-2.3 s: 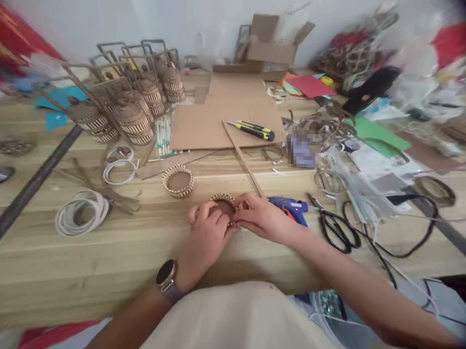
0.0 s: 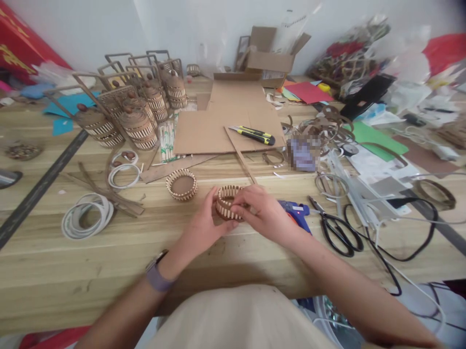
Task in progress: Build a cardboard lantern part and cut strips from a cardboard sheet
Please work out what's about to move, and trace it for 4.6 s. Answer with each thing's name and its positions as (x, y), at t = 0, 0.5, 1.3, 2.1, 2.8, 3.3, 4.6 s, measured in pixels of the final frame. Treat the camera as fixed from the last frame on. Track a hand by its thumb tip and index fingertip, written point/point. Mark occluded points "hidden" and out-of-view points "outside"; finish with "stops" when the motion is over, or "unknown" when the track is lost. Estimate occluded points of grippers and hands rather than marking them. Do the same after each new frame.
round cardboard tray ringed with sticks: (231, 203) (230, 206) (232, 201) (245, 209) (245, 209) (245, 209) (226, 201)
round cardboard tray ringed with sticks: (182, 185) (182, 185) (183, 186) (237, 194) (167, 193) stops
blue hot glue gun: (295, 211) (295, 211) (295, 211) (295, 211) (295, 211) (295, 211) (319, 206)
left hand: (235, 222)/(215, 186) (230, 226)/(234, 211) (184, 199)/(188, 198) (233, 210)/(236, 211) (229, 216)/(224, 180) (216, 217)/(206, 184) (230, 218)/(231, 213)
right hand: (230, 206)/(234, 212) (240, 222)/(233, 212) (240, 213)/(244, 215) (266, 209)/(260, 208) (260, 213)/(251, 200) (246, 210)/(239, 198) (314, 223)/(329, 217)

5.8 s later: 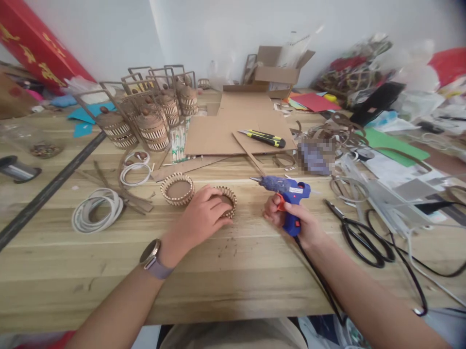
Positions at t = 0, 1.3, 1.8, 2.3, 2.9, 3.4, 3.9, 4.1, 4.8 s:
blue hot glue gun: (289, 192) (283, 209) (281, 207) (278, 216) (277, 215) stops
left hand: (231, 218)/(229, 208) (226, 216)/(224, 217) (217, 210)/(218, 213) (218, 209)/(216, 213) (219, 208)/(218, 214) (222, 208)/(220, 214) (223, 209)/(218, 218) stops
right hand: (284, 204)/(278, 204) (273, 214)/(268, 224) (271, 214)/(267, 224) (266, 221)/(267, 235) stops

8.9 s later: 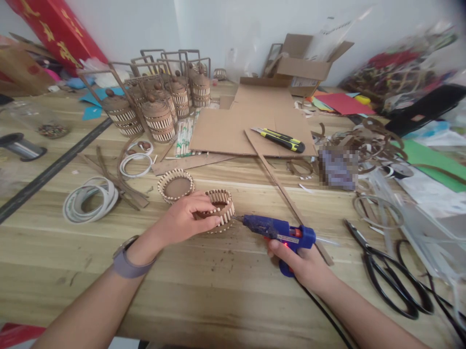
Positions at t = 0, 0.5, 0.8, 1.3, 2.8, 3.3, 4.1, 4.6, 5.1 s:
left hand: (222, 218)/(210, 230) (223, 219)/(213, 231) (223, 220)/(215, 231) (223, 219)/(214, 230) (223, 219)/(217, 228) (220, 218)/(220, 219) (220, 217)/(217, 222) (222, 220)/(224, 219) (223, 220)/(224, 221)
right hand: (267, 239)/(273, 256) (267, 238)/(273, 255) (265, 236)/(274, 254) (267, 237)/(275, 254) (264, 240)/(271, 257) (264, 242)/(271, 256) (263, 245)/(267, 258) (264, 242)/(261, 249) (265, 241)/(267, 254)

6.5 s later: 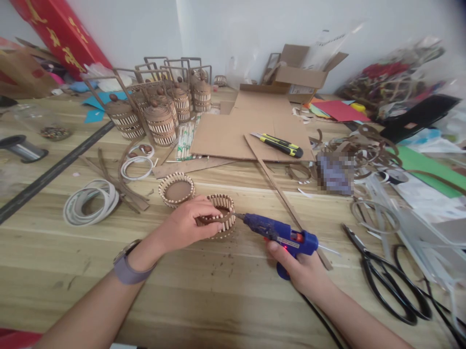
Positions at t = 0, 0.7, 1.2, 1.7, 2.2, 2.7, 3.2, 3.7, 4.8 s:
round cardboard tray ringed with sticks: (218, 216) (218, 217) (218, 217) (217, 216) (224, 217) (221, 219) (222, 216) (221, 204) (221, 203)
blue hot glue gun: (287, 238) (284, 242) (286, 240) (284, 240) (293, 224) (284, 226) (298, 263) stops
long narrow cardboard strip: (282, 196) (282, 196) (282, 196) (282, 196) (282, 196) (282, 196) (288, 188) (422, 121) (294, 105)
left hand: (223, 224)/(224, 225) (222, 225)/(224, 225) (223, 224)/(224, 226) (222, 223)/(221, 225) (229, 236)/(229, 233) (193, 214)/(195, 208) (212, 227)/(221, 226) (213, 221)/(226, 215) (222, 219)/(223, 218)
right hand: (266, 240)/(273, 255) (264, 244)/(268, 258) (265, 241)/(269, 253) (264, 242)/(269, 257) (279, 243)/(271, 223) (275, 235)/(271, 228) (313, 231)/(314, 233) (269, 223)/(267, 223) (238, 211)/(233, 215)

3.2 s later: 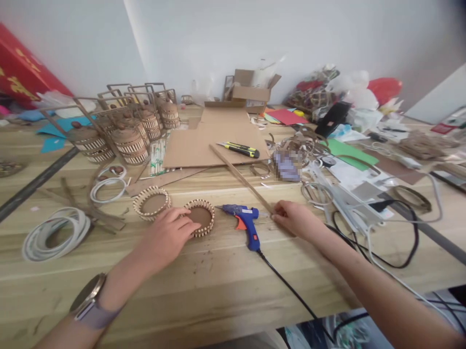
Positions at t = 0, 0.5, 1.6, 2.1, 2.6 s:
round cardboard tray ringed with sticks: (198, 217) (196, 208) stops
long narrow cardboard strip: (246, 182) (275, 128) (223, 122) (211, 120) (205, 116)
left hand: (190, 229)/(199, 227) (191, 225)/(202, 216) (199, 221)/(201, 220) (211, 220)/(206, 217) (209, 217)/(204, 216)
right hand: (275, 215)/(277, 216) (233, 212)/(232, 213) (210, 210)/(206, 214) (210, 209)/(208, 213) (209, 208)/(210, 212)

